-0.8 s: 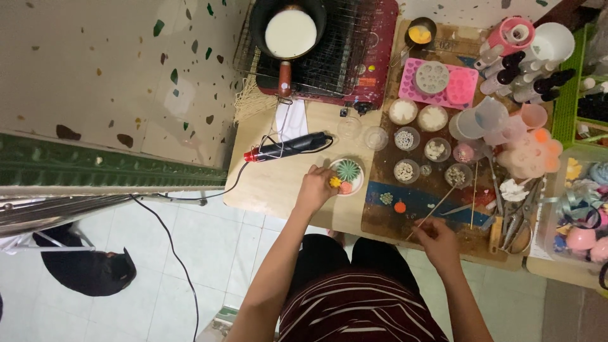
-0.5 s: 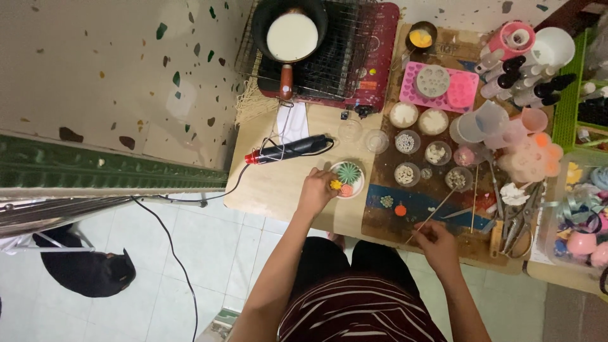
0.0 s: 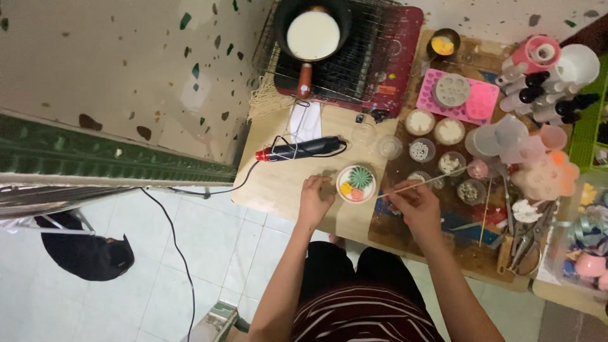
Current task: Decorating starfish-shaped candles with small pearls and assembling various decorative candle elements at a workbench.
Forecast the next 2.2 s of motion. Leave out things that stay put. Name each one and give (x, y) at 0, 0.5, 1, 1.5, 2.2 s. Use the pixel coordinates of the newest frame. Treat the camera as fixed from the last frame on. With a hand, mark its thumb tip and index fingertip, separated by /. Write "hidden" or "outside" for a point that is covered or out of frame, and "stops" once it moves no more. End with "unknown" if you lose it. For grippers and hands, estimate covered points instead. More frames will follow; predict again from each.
thin wooden stick: (423, 182) (388, 164) (373, 186) (400, 193) (371, 173)
left hand: (332, 197)/(331, 180) (361, 205)/(337, 166) (363, 174)/(366, 163) (356, 156)/(359, 160) (329, 211)/(319, 195)
right hand: (394, 194)/(396, 189) (367, 173)/(370, 169) (364, 207)/(364, 206) (381, 192)/(375, 173) (358, 176)/(355, 173)

